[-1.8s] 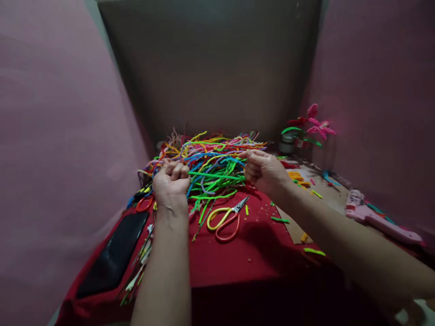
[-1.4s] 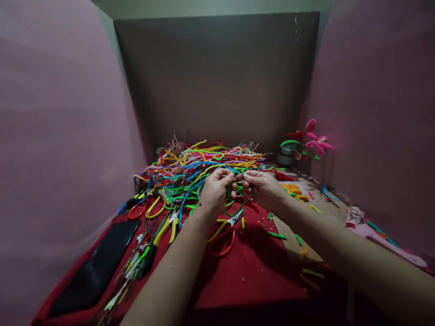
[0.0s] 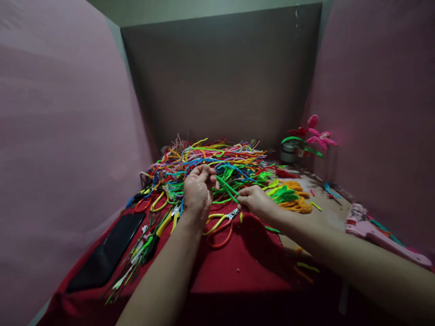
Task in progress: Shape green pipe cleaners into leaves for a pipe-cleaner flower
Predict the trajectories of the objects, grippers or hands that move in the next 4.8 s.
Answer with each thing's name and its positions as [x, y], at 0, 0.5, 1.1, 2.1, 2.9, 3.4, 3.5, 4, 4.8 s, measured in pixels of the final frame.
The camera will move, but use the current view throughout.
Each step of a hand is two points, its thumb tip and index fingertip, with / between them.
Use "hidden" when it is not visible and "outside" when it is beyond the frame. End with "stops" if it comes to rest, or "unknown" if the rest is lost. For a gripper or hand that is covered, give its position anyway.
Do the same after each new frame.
green pipe cleaner: [228, 188] [229, 192] [228, 189] [237, 176] [242, 185] [249, 204] [255, 208] [280, 214] [293, 222]
scissors with yellow and red handles: [222, 225] [222, 225] [222, 225] [222, 225] [222, 225] [222, 225] [222, 225] [227, 221] [241, 223]
left hand: [213, 166]/[210, 169] [214, 165]/[211, 168] [211, 167]/[210, 169] [248, 185]/[247, 188] [247, 181]/[243, 187] [243, 180]/[239, 185] [246, 182]/[242, 186] [223, 224]/[221, 220] [246, 230]/[256, 211]
right hand: [237, 200]/[241, 205] [239, 201]/[237, 205] [238, 203]/[243, 212] [248, 189]/[244, 195] [246, 197]/[247, 203] [247, 196]/[245, 197] [245, 188]/[245, 190] [259, 188]/[274, 191] [275, 191]/[288, 196]

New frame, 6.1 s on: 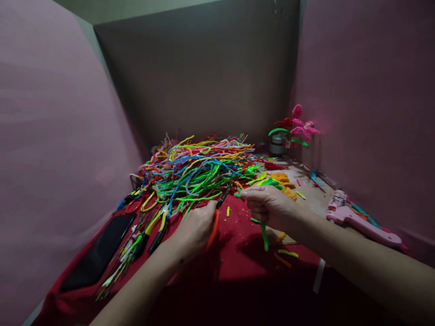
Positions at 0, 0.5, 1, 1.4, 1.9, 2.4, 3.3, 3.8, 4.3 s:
green pipe cleaner: [263, 226] [251, 217] [225, 192] [232, 187] [228, 183] [231, 183] [230, 179] [234, 186] [233, 186]
scissors with yellow and red handles: [215, 218] [190, 209] stops
left hand: [214, 217]/[219, 209] [228, 194]/[232, 194] [221, 176]/[221, 183] [231, 175]/[234, 181] [231, 170]/[228, 179] [234, 175]/[232, 182] [238, 180]/[228, 190] [237, 180]/[227, 189] [234, 179]/[227, 189]
right hand: [242, 194]/[253, 197] [235, 187]/[238, 194] [231, 209]/[228, 219] [234, 200]/[235, 210] [240, 196]/[236, 203] [239, 189]/[234, 191] [234, 196]/[240, 200] stops

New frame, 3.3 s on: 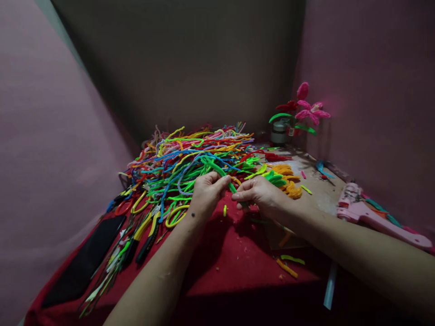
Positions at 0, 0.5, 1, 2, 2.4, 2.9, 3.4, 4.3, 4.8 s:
green pipe cleaner: [224, 177] [229, 185] [228, 185] [228, 181] [229, 198] [222, 201] [232, 191] [236, 183] [235, 189]
left hand: [234, 177]/[223, 190] [232, 177]/[222, 189] [229, 177]/[222, 188] [232, 189]/[233, 191] [233, 200]/[232, 207] [230, 197]/[220, 203] [234, 193]/[234, 197] [233, 192]/[234, 193] [231, 193]/[229, 201]
right hand: [230, 197]/[237, 201] [229, 194]/[237, 200] [229, 195]/[238, 198] [232, 195]/[240, 199] [235, 206]/[239, 207] [237, 198]/[237, 206] [236, 197]/[236, 201] [238, 194]/[240, 201] [240, 187]/[236, 187]

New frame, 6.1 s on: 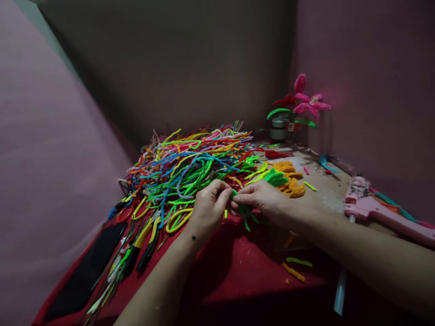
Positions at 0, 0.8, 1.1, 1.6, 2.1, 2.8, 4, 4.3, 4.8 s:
green pipe cleaner: [242, 208] [243, 206] [243, 208] [243, 211] [241, 217] [245, 189] [249, 186] [248, 190] [242, 188]
left hand: [234, 189]/[233, 194] [234, 188]/[231, 191] [233, 191]/[230, 197] [236, 190]/[233, 196] [239, 191]/[231, 198] [250, 202]/[243, 207] [244, 201]/[252, 199] [244, 203]/[252, 205] [237, 197]/[242, 199]
right hand: [233, 201]/[234, 209] [233, 204]/[233, 209] [232, 206]/[233, 211] [233, 206]/[234, 214] [229, 206]/[234, 211] [239, 188]/[241, 186] [244, 182]/[243, 178] [241, 186]/[243, 185] [243, 191]/[254, 196]

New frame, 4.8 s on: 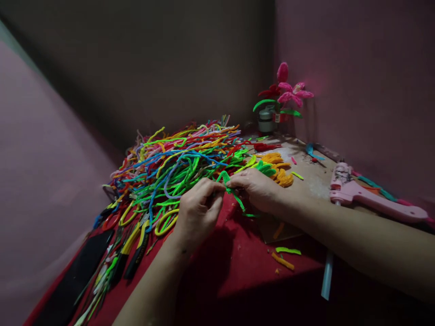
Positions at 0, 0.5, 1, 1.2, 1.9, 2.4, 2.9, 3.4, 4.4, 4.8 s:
left hand: [223, 193]/[228, 195] [222, 196]/[225, 200] [227, 199]/[232, 195] [226, 194]/[219, 181] [227, 196]/[222, 200] [228, 196]/[226, 181] unknown
right hand: [229, 187]/[240, 191] [227, 191]/[238, 196] [228, 191]/[236, 194] [226, 187]/[236, 192] [228, 196]/[236, 196] [225, 187]/[225, 185] [228, 189]/[226, 186] [228, 186]/[232, 186] [227, 184]/[232, 186] [228, 174]/[231, 183]

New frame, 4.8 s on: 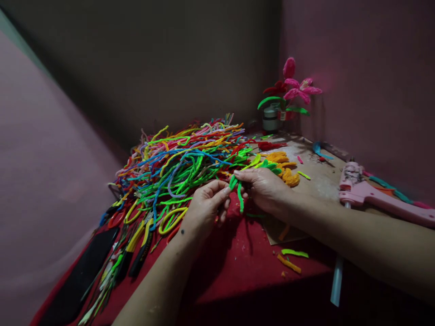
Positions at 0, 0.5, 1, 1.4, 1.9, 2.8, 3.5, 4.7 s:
green pipe cleaner: [235, 185] [233, 187] [224, 176] [222, 173] [222, 174] [224, 177] [222, 174] [233, 182]
left hand: [233, 188]/[232, 192] [231, 187]/[230, 193] [223, 185]/[222, 191] [224, 187]/[222, 191] [225, 190]/[225, 191] [226, 190]/[226, 190] [226, 188]/[226, 187] [228, 197]/[232, 199]
right hand: [232, 173]/[235, 182] [230, 178]/[232, 184] [223, 193]/[236, 197] [229, 179]/[231, 178] [228, 179]/[230, 180] [228, 187]/[229, 191] [227, 182]/[229, 182] [230, 173]/[238, 182]

